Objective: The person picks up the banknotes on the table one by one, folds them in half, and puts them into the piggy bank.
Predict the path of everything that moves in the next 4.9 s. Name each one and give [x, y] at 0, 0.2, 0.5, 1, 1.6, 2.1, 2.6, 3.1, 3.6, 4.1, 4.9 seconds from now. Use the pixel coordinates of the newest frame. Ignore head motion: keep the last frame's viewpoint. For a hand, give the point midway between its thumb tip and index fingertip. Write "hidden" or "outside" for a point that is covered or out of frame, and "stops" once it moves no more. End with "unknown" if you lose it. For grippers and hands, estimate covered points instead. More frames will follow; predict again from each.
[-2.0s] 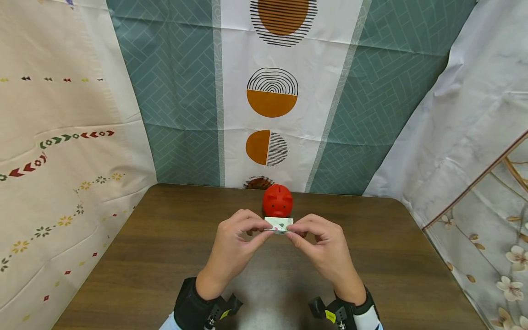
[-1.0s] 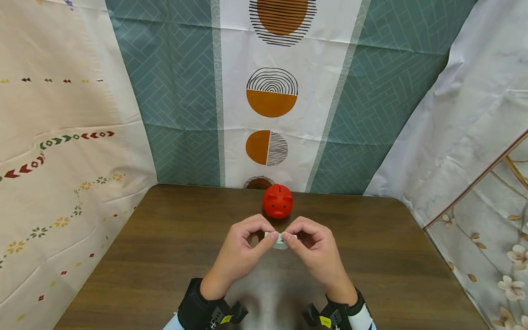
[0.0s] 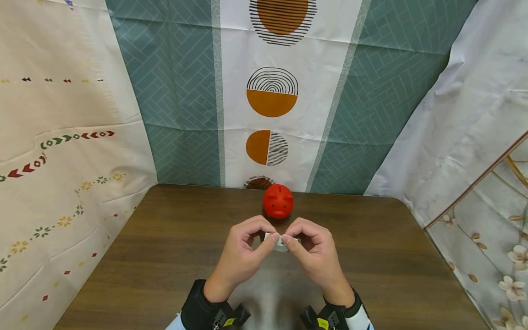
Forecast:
pale green banknote: [280, 244] [280, 243] [280, 241] [281, 239] [280, 237] [279, 235] [280, 236] [279, 238] [280, 239] [278, 238] [280, 223]
left hand: [276, 238] [275, 238] [273, 235] [273, 235] [270, 231] [268, 230] [269, 231] [271, 234] [273, 236] [275, 236] [277, 232]
right hand: [282, 241] [282, 241] [284, 239] [287, 237] [288, 235] [288, 234] [288, 234] [284, 236] [283, 238] [281, 236] [280, 228]

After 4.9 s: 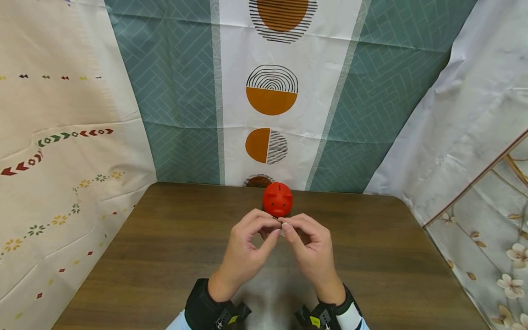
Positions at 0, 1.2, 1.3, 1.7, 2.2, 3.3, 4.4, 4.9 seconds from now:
pale green banknote: [280, 222] [278, 237] [278, 237] [279, 235] [279, 234] [279, 240] [279, 239] [278, 236]

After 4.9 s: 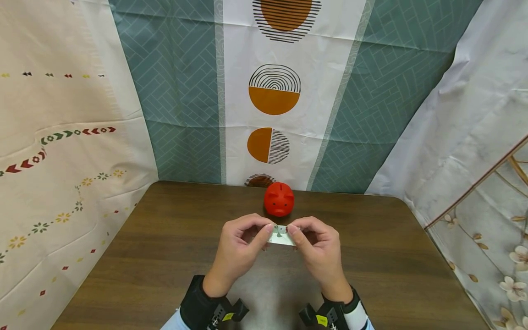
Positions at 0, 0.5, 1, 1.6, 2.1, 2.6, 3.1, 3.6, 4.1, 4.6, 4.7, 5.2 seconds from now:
right hand: [288, 229] [291, 229] [290, 226] [291, 224] [295, 226] [289, 232] [283, 236] [280, 239] [284, 235] stops

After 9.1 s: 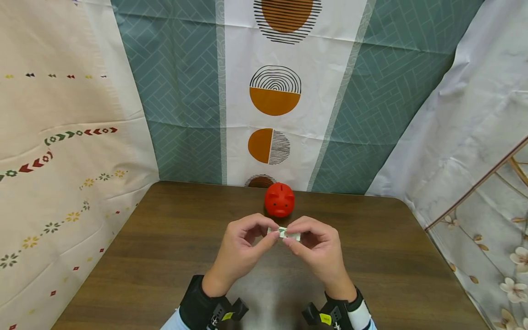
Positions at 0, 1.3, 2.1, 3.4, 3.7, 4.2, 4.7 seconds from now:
left hand: [276, 233] [277, 236] [274, 232] [276, 231] [275, 230] [271, 228] [270, 222]

